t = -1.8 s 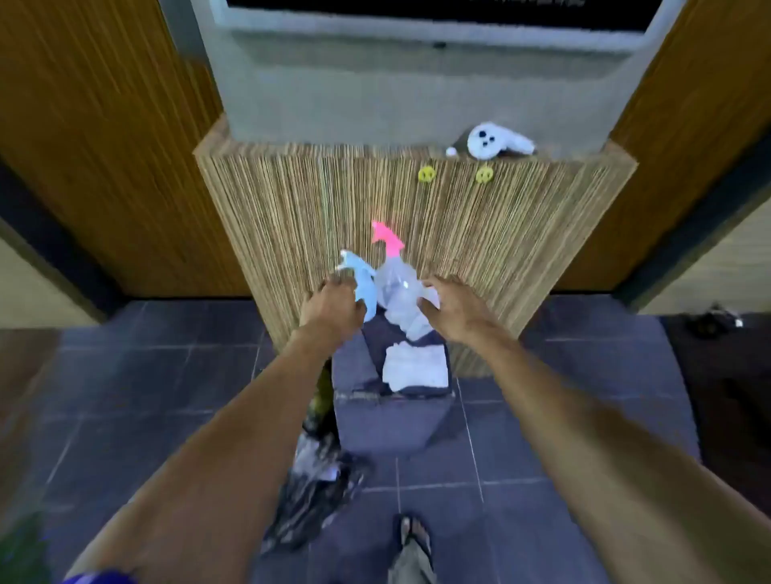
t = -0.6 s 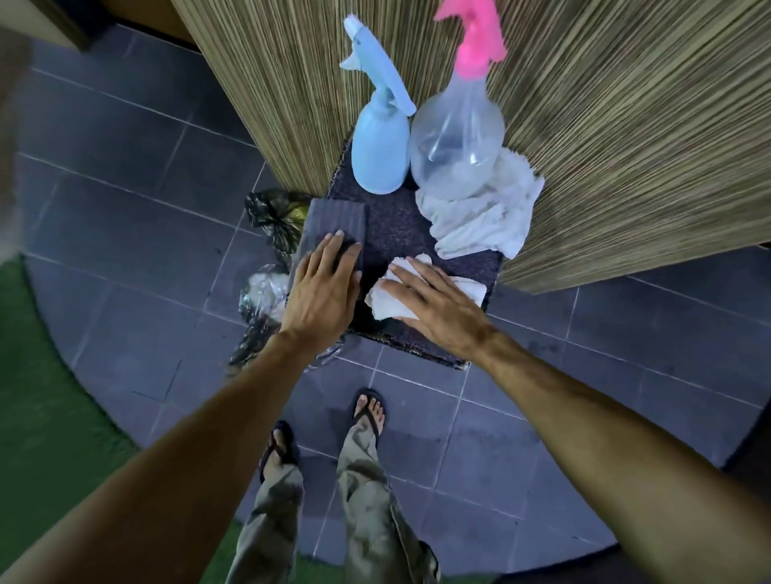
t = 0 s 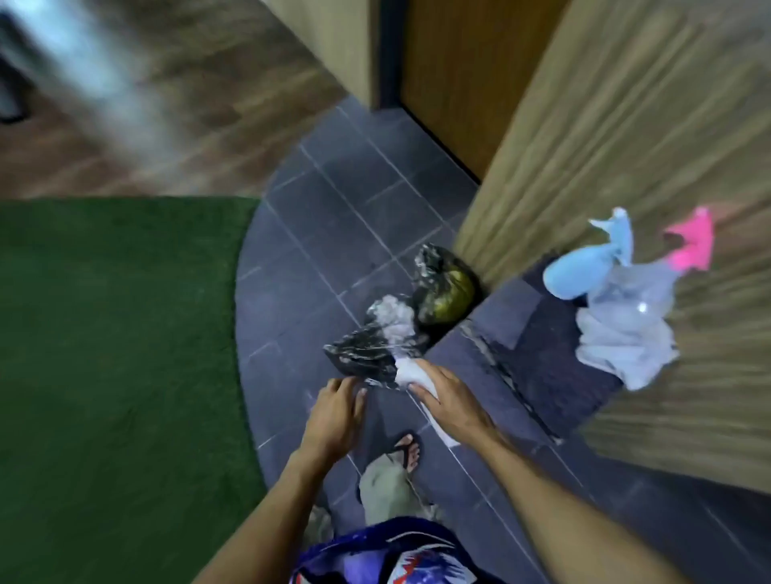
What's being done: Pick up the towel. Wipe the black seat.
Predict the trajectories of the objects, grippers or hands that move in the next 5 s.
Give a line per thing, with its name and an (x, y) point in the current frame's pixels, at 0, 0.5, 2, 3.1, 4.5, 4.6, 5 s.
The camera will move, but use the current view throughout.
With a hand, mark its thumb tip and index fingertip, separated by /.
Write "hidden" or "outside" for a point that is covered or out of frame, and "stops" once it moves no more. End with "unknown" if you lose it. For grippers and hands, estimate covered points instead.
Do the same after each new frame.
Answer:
small white folded towel: (419, 385) (58, 534) outside hidden hidden hidden hidden
left hand: (365, 388)/(359, 386) outside outside unknown
right hand: (412, 385)/(413, 360) (51, 546)/(49, 522) outside unknown

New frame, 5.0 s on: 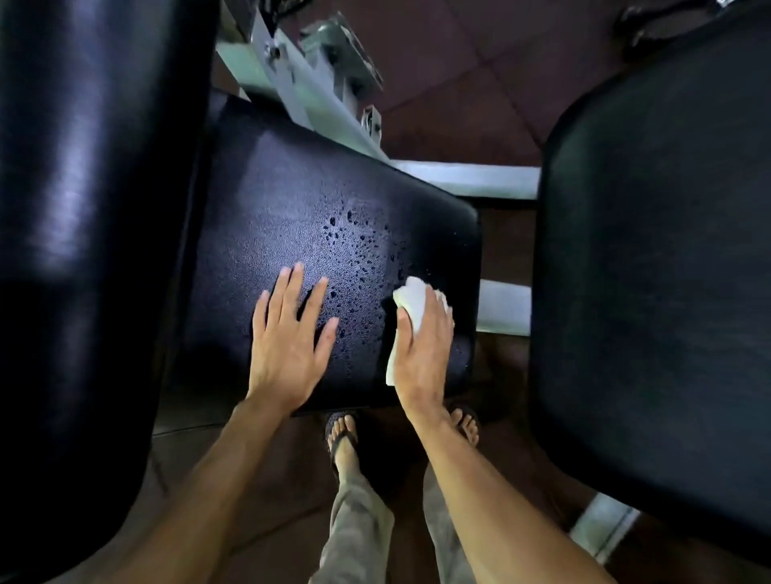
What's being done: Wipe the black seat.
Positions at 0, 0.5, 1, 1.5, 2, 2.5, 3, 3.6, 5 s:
small white folded towel: (413, 315) (437, 325) (426, 341) (375, 290) (416, 216) (442, 276) (362, 326) (360, 323) (314, 281)
left hand: (331, 320)/(319, 283) (310, 299)/(291, 260) (310, 300)/(291, 259) (304, 299)/(290, 259) (303, 297)/(291, 259) (303, 296)/(291, 258) (303, 297)/(291, 259) (387, 348)/(386, 316) (338, 317)/(344, 284)
right hand: (406, 308)/(427, 289) (415, 319)/(435, 297) (402, 354)/(409, 323) (351, 305)/(355, 274) (395, 199)/(410, 187) (424, 258)/(438, 246) (380, 301)/(387, 273) (431, 299)/(439, 271) (429, 301)/(438, 273)

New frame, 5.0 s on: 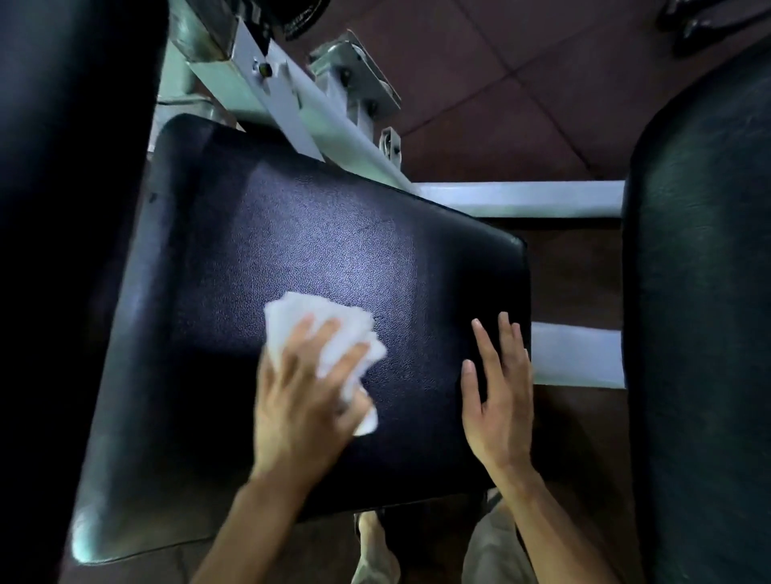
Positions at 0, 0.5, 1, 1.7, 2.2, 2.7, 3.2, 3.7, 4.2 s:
small white folded towel: (323, 343) (389, 371) (404, 305) (423, 394) (502, 269) (496, 364) (439, 391) (442, 375) outside
left hand: (355, 389)/(361, 345) (407, 431)/(418, 388) (431, 358)/(432, 315) (355, 355)/(336, 305) (355, 355)/(336, 304) (357, 353)/(338, 305) (358, 354)/(337, 302) (354, 353)/(337, 305) outside
right hand: (471, 361)/(480, 323) (472, 360)/(481, 321) (474, 361)/(482, 324) (393, 390)/(415, 353) (496, 241)/(511, 241) (482, 357)/(502, 323) (413, 395)/(438, 346) (429, 395)/(432, 345) outside

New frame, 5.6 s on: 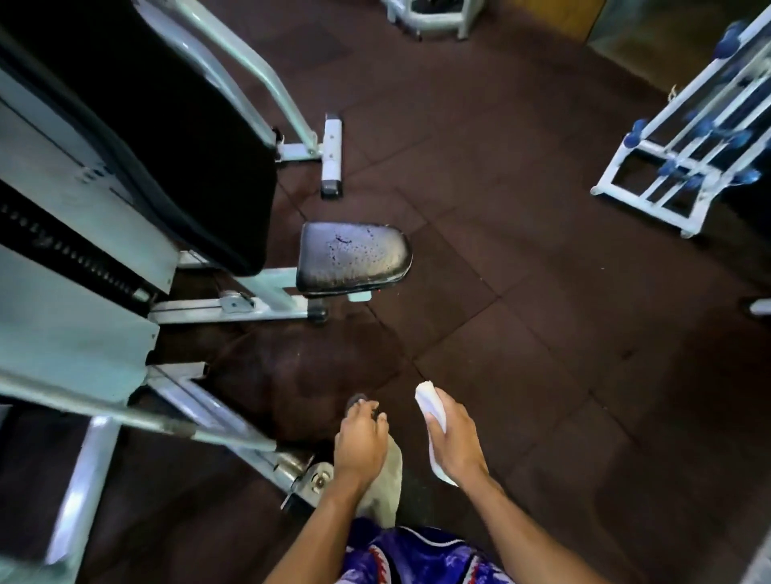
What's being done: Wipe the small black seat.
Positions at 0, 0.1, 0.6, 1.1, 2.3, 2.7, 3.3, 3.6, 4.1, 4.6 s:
small white folded towel: (432, 417) (430, 376) (402, 262) (387, 236) (390, 233) (378, 257) (359, 250) (361, 253) (339, 229) (334, 227)
left hand: (382, 414)/(382, 416) (378, 371)/(375, 365) (352, 255)/(348, 252) (340, 245)/(333, 234) (330, 251)/(323, 237) (330, 251)/(324, 236) (334, 240)/(328, 229) (375, 254)/(368, 241) (353, 230)/(350, 220) (349, 227)/(345, 219)
right hand: (433, 416)/(431, 391) (429, 373)/(429, 353) (399, 260)/(398, 248) (382, 237)/(390, 226) (380, 226)/(390, 221) (371, 262)/(372, 247) (372, 237)/(378, 228) (389, 241)/(392, 229) stops

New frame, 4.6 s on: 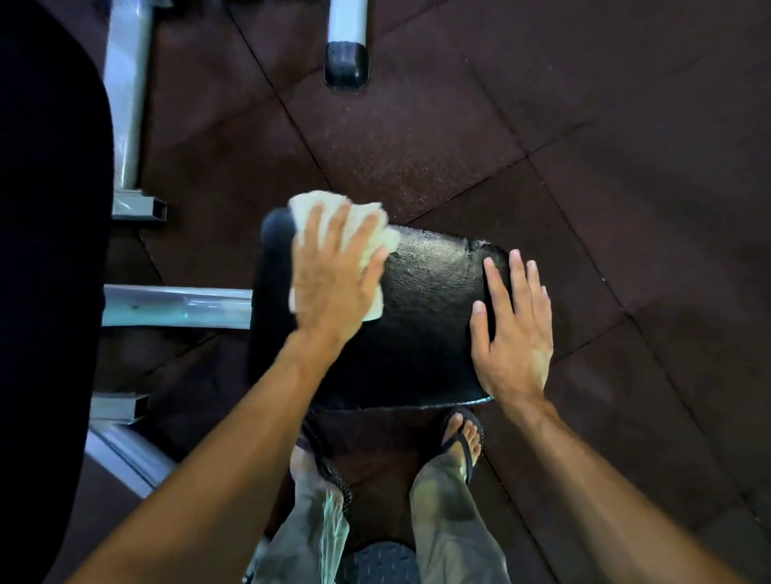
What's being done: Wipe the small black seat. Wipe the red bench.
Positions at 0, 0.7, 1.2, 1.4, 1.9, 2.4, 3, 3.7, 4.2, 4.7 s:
small white folded towel: (341, 247) (398, 286) (393, 342) (397, 333) (462, 264) (489, 291) (430, 330) outside outside outside
left hand: (380, 249)/(371, 217) (429, 301)/(426, 266) (332, 309)/(325, 267) (332, 317)/(325, 272) (331, 317)/(323, 271) (333, 317)/(324, 272) (332, 318)/(324, 272) outside outside outside
right hand: (484, 302)/(497, 261) (483, 304)/(495, 262) (426, 330)/(446, 288) (351, 340)/(384, 300) (422, 249)/(458, 223) (456, 288)/(487, 253) (387, 339)/(410, 291) outside outside outside

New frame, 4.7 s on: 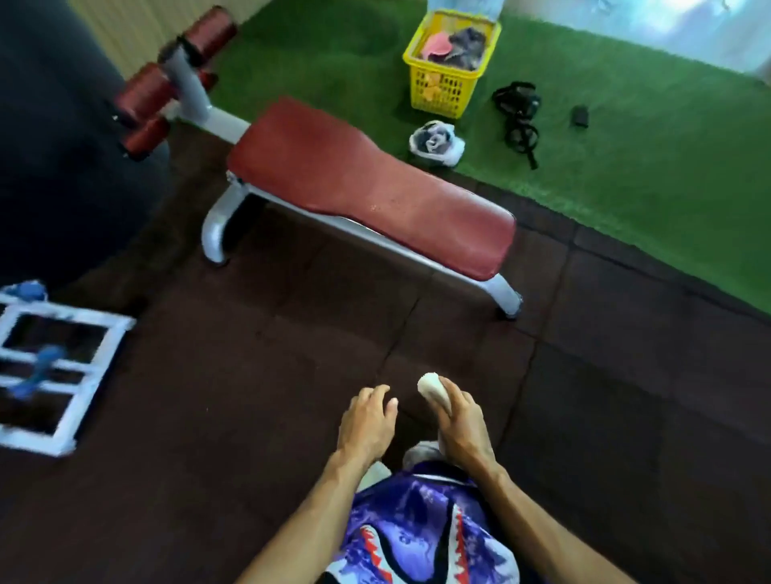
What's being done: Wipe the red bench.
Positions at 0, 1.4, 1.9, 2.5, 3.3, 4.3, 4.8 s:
small white folded towel: (434, 393) (450, 221) (437, 213) (434, 223) (430, 218) (428, 209) (413, 179)
left hand: (393, 400)/(385, 388) (410, 194)/(410, 176) (410, 194)/(410, 176) (410, 195)/(410, 176) (413, 191)/(412, 177) (433, 222)/(441, 206) (420, 188)/(426, 175)
right hand: (432, 403)/(436, 381) (437, 224)/(446, 216) (426, 214)/(431, 207) (422, 226)/(423, 219) (450, 219)/(466, 213) (456, 230)/(472, 225) (435, 220)/(451, 212)

